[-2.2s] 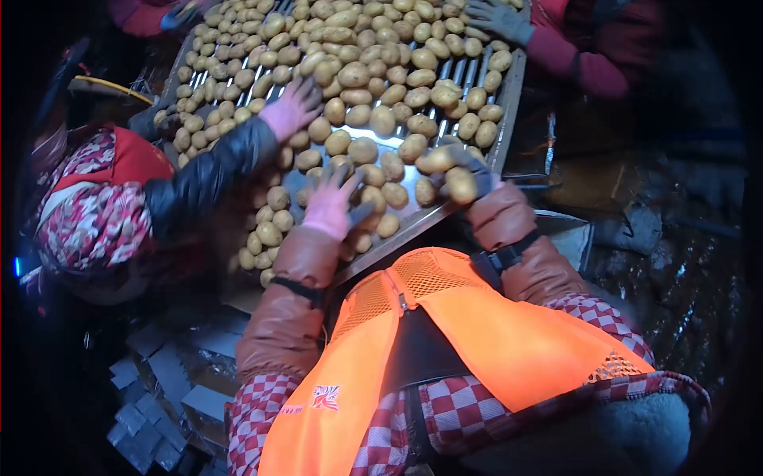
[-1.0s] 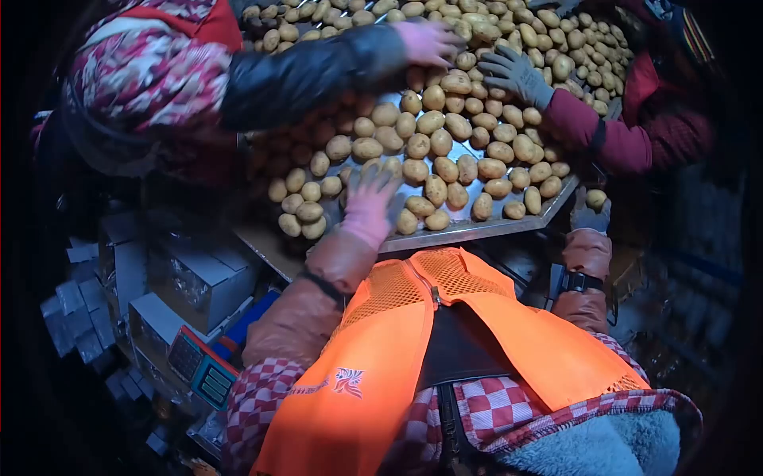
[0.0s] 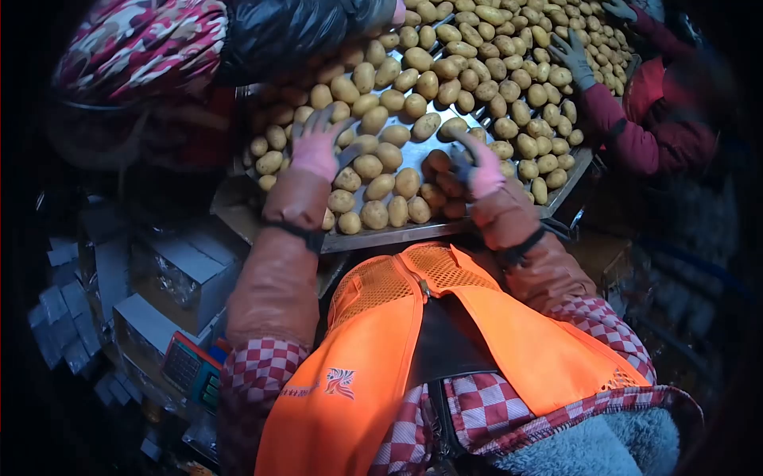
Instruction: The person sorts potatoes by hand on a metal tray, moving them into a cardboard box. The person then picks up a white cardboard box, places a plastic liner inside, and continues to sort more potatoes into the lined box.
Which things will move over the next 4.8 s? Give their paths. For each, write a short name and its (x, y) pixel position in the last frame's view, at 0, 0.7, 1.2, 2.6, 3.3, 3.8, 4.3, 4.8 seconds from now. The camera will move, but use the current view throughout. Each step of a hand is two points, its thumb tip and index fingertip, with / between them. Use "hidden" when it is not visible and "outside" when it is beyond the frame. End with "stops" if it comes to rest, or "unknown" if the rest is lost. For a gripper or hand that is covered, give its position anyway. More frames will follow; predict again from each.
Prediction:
oblong yellow potato: hidden hidden hidden hidden (507, 111) (541, 159) hidden hidden
left hand: (353, 141)/(348, 116) (387, 173)/(387, 144) (329, 134)/(317, 116) (321, 192)/(310, 171) (378, 190)/(368, 167) (445, 149)/(442, 116) (361, 187)/(355, 162) (375, 174)/(365, 155)
right hand: (451, 159)/(450, 135) (418, 162)/(410, 135) (419, 142)/(425, 108) (453, 72)/(464, 53) (529, 114)/(506, 92) (541, 152)/(527, 139) (475, 152)/(493, 121) (460, 124)/(457, 109)

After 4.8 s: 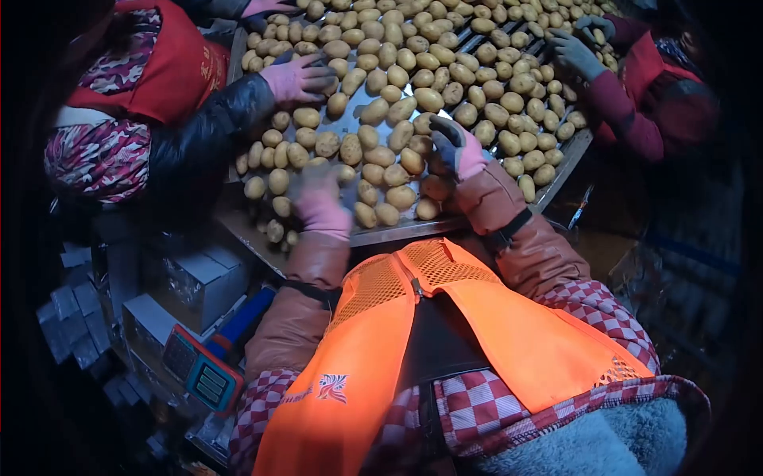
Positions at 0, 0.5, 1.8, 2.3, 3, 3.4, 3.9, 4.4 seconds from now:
left hand: (348, 188)/(338, 170) (327, 208)/(321, 193) (347, 196)/(350, 173) (297, 113)/(282, 99) (278, 208)/(272, 197) (357, 208)/(351, 182) (279, 237)/(266, 229) (268, 285)/(255, 278)
right hand: (427, 136)/(427, 120) (446, 96)/(462, 72) (384, 173)/(374, 140) (408, 153)/(407, 131) (359, 148)/(356, 121) (410, 172)/(400, 157) (445, 172)/(434, 158) (353, 226)/(338, 212)

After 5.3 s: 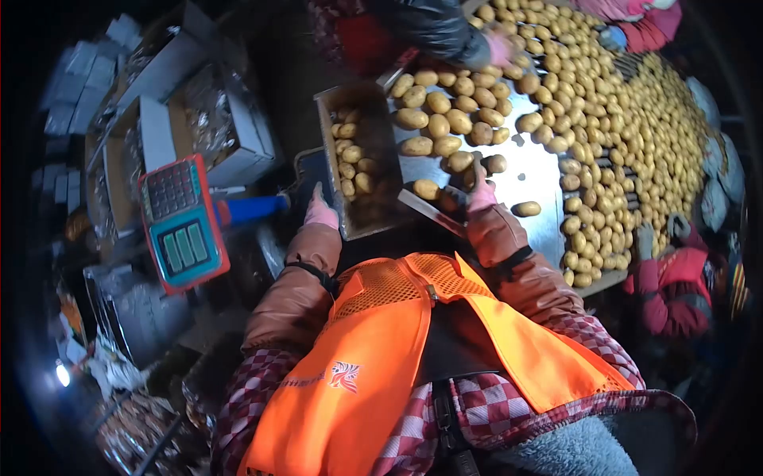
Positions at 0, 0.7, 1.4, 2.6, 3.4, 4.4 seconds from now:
cardboard box: (362, 161) (362, 161) (357, 157) (347, 163) (334, 168) (348, 165)
clear plastic liner: (362, 164) (362, 164) (354, 160) (346, 164) (333, 171) (348, 168)
left hand: (338, 197)/(317, 184) (325, 215)/(303, 209) (317, 191)/(315, 191) (357, 215)/(357, 202) (306, 222)/(306, 208) (363, 219)/(361, 208)
right hand: (448, 191)/(476, 160) (446, 163)/(449, 145) (420, 245)/(421, 233) (439, 131)/(428, 104) (442, 136)/(427, 116) (479, 164)/(487, 150)

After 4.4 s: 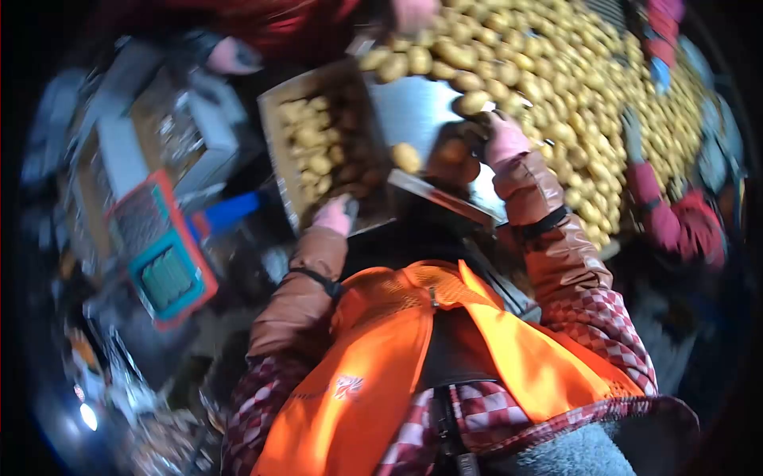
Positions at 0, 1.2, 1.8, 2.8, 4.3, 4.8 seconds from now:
left hand: (351, 206)/(348, 195) (282, 227)/(274, 216) (277, 222)/(277, 214) (350, 170)/(355, 160) (272, 234)/(274, 227) (276, 223)/(276, 218)
right hand: (477, 134)/(484, 118) (402, 212)/(393, 194) (412, 233)/(405, 219) (422, 238)/(418, 224) (442, 193)/(422, 194) (410, 234)/(405, 233)

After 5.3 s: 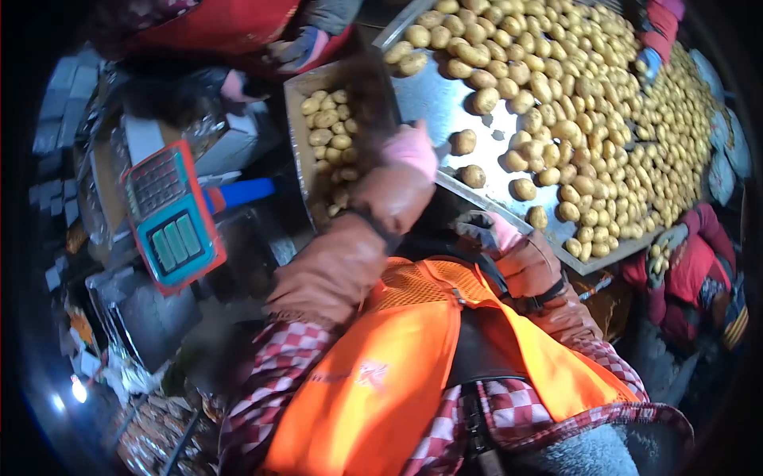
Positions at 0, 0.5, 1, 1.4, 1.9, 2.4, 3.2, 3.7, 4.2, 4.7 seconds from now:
clear plastic liner: (340, 140) (340, 140) (340, 140) (340, 140) (340, 140) (340, 140) (340, 157) (334, 161) (328, 175) (378, 177)
yellow potato: (411, 131) (373, 191) hidden hidden hidden hidden hidden hidden hidden hidden
left hand: (426, 144)/(418, 128) (390, 182)/(378, 182) (290, 210)/(272, 210) (291, 205)/(279, 200) (289, 208)/(281, 205) (297, 216)/(290, 216) (310, 196)/(310, 191) (304, 196)/(283, 191) (286, 203)/(278, 200) (329, 177)/(324, 172)
right hand: (460, 230)/(456, 229) (451, 233)/(445, 229) (429, 235)/(426, 228) (383, 232)/(381, 228) (400, 224)/(397, 220) (413, 213)/(410, 210) (416, 217)/(418, 209) (392, 202)/(394, 199) (379, 200)/(371, 203) (403, 230)/(400, 222)

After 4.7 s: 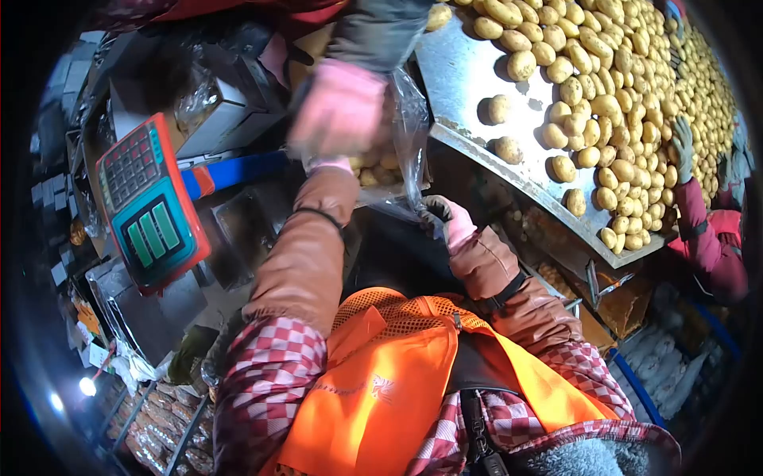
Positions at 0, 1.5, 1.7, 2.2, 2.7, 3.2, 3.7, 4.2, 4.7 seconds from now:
clear plastic liner: (393, 149) (361, 142) (352, 155) (329, 217) (344, 367) (344, 367) (344, 367) (344, 367) (371, 168)
brownish potato: hidden hidden hidden (444, 231) (497, 213) (509, 214) (495, 209) (489, 222) (489, 215)
left hand: (336, 149)/(329, 144) (354, 166)/(323, 134) (303, 157)/(312, 145) (337, 195)/(342, 175) (270, 115)/(260, 95) (319, 63)/(310, 43) (377, 187)/(381, 177) (378, 220)/(374, 212) (345, 182)/(350, 171)
right hand: (423, 211)/(419, 202) (429, 207)/(424, 202) (451, 203)/(442, 199) (431, 217)/(419, 210) (492, 186)/(475, 195) (501, 188)/(487, 189) (491, 187)/(471, 189) (488, 202)/(469, 207) (525, 187)/(486, 178)

